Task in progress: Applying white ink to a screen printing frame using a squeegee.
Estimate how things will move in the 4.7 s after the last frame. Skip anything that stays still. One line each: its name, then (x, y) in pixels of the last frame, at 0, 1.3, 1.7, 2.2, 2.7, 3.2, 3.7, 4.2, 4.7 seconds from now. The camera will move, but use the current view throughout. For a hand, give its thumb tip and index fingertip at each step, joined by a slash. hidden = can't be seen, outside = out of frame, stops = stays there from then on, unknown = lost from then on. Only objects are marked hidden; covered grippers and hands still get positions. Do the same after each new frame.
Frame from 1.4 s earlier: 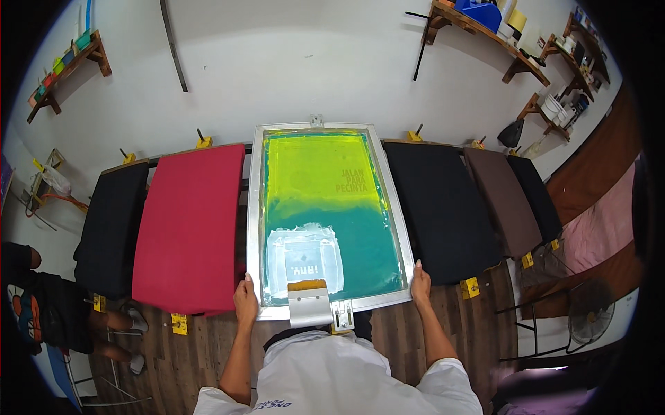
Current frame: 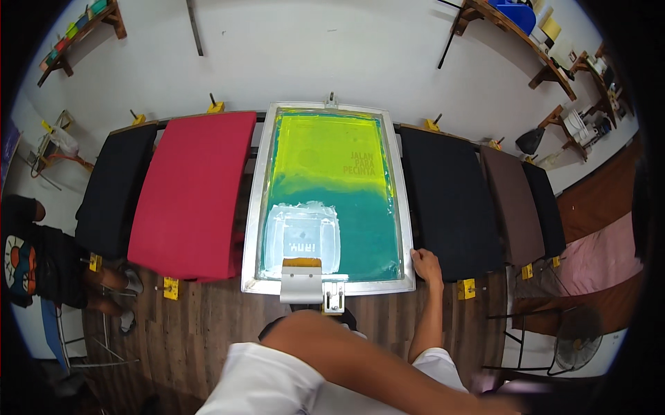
metal-handled squeegee: (301, 282) (304, 280) (310, 283) (309, 283) (307, 281) (306, 279) (288, 219) (293, 269) (324, 222)
left hand: outside outside outside outside (309, 292)/(318, 259) (290, 280)/(301, 266) (274, 221)/(285, 212) (275, 270)/(284, 259) (306, 226)/(315, 220)
right hand: (413, 248)/(415, 256) (313, 305)/(308, 274) (305, 310)/(297, 273) (309, 309)/(295, 274) (307, 298)/(304, 274) (315, 283)/(312, 270) (299, 225)/(297, 216) (303, 271)/(298, 260) (333, 224)/(327, 217)

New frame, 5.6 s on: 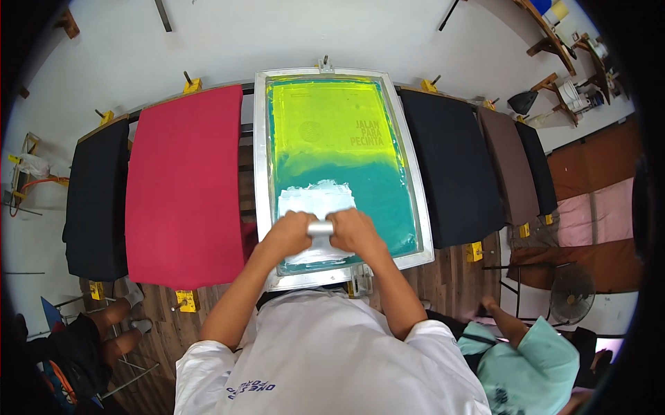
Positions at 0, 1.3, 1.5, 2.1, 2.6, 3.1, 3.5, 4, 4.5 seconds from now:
metal-handled squeegee: (320, 227) (329, 265) (321, 250) (324, 266) (325, 233) (314, 216) (324, 269) (333, 254) (318, 228)
left hand: (305, 238)/(314, 230) (313, 270)/(326, 255) (304, 256)/(319, 242) (306, 276)/(318, 253) (309, 243)/(321, 225) (298, 224)/(311, 207) (305, 283)/(319, 256) (314, 267)/(327, 248) (302, 234)/(313, 218)
right hand: (336, 235)/(330, 227) (343, 274)/(335, 255) (336, 255)/(327, 239) (339, 266)/(329, 255) (341, 238)/(333, 225) (331, 224)/(321, 211) (341, 275)/(329, 258) (349, 265)/(338, 249) (333, 231)/(323, 218)

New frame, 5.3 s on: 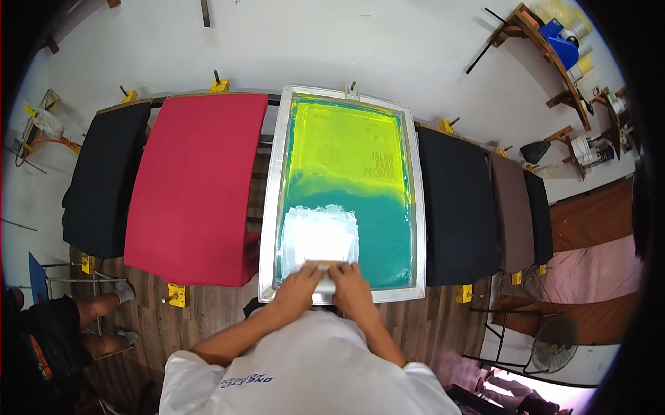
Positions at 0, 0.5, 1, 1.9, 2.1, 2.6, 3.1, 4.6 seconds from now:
metal-handled squeegee: (326, 279) (317, 249) (325, 235) (319, 271) (320, 290) (321, 278) (317, 260) (324, 276)
left hand: (307, 290)/(321, 273) (299, 257)/(314, 241) (308, 242)/(324, 225) (300, 281)/(315, 264) (301, 300)/(315, 280) (300, 289)/(317, 270) (297, 272)/(315, 253) (306, 283)/(321, 264)
right hand: (339, 290)/(332, 274) (331, 258)/(323, 244) (339, 239)/(334, 228) (334, 281)/(325, 263) (335, 297)/(324, 279) (336, 289)/(326, 269) (331, 272)/(323, 255) (339, 284)/(329, 266)

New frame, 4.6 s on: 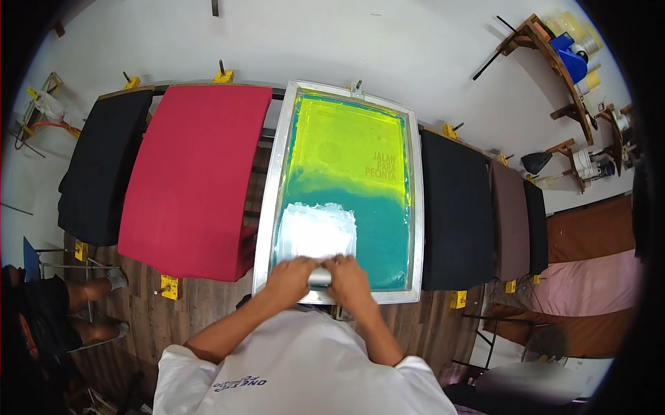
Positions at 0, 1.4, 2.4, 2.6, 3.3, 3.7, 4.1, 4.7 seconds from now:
metal-handled squeegee: (320, 275) (308, 277) (324, 238) (318, 273) (316, 283) (318, 233) (314, 261) (315, 275)
left hand: (301, 282)/(317, 263) (290, 283)/(307, 271) (306, 245)/(321, 236) (298, 283)/(314, 267) (298, 291)/(315, 275) (302, 234)/(317, 223) (296, 267)/(315, 250) (295, 281)/(312, 262)
right hand: (334, 284)/(325, 266) (322, 282)/(315, 273) (340, 249)/(331, 236) (332, 288)/(322, 265) (329, 294)/(321, 275) (334, 235)/(327, 225) (330, 269)/(321, 253) (331, 283)/(320, 265)

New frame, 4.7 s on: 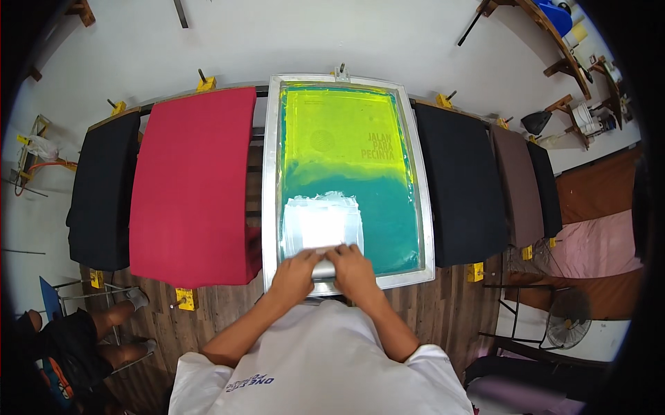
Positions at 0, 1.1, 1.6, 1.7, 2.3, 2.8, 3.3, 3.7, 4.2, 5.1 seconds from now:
metal-handled squeegee: (324, 267) (319, 240) (320, 251) (320, 267) (324, 248) (323, 252) (323, 269) (326, 274) (322, 222) (327, 277)
left hand: (306, 276)/(320, 254) (303, 260)/(315, 234) (302, 270)/(314, 246) (304, 279)/(318, 256) (307, 260)/(318, 239) (306, 268)/(318, 247) (305, 285)/(318, 262) (310, 284)/(321, 264) (304, 227)/(319, 212) (309, 293)/(323, 268)
right hand: (341, 272)/(329, 256) (328, 252)/(324, 236) (329, 262)/(322, 247) (332, 271)/(325, 257) (339, 260)/(329, 240) (338, 267)/(327, 248) (340, 279)/(328, 260) (340, 281)/(328, 265) (336, 225)/(328, 214) (340, 289)/(329, 271)

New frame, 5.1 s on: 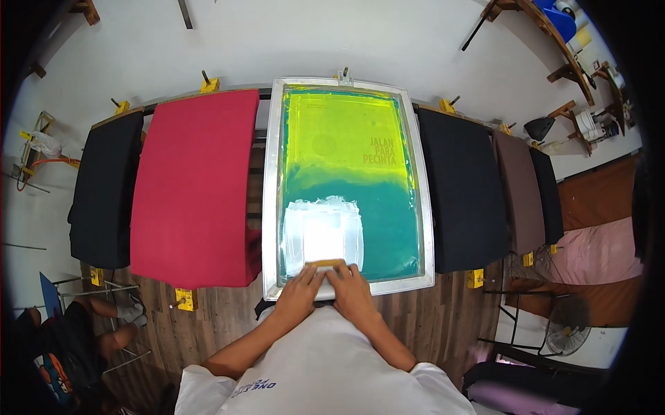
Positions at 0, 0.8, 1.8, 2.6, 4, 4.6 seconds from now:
metal-handled squeegee: (326, 280) (320, 243) (328, 238) (333, 223) (332, 229) (331, 240)
left hand: (308, 296)/(322, 272) (305, 252)/(320, 234) (311, 244)/(326, 232) (313, 228)/(326, 216) (316, 234)/(323, 227) (312, 243)/(325, 230)
right hand: (339, 292)/(329, 275) (334, 244)/(327, 236) (343, 245)/(336, 238) (345, 230)/(335, 215) (345, 233)/(335, 220) (342, 242)/(335, 229)

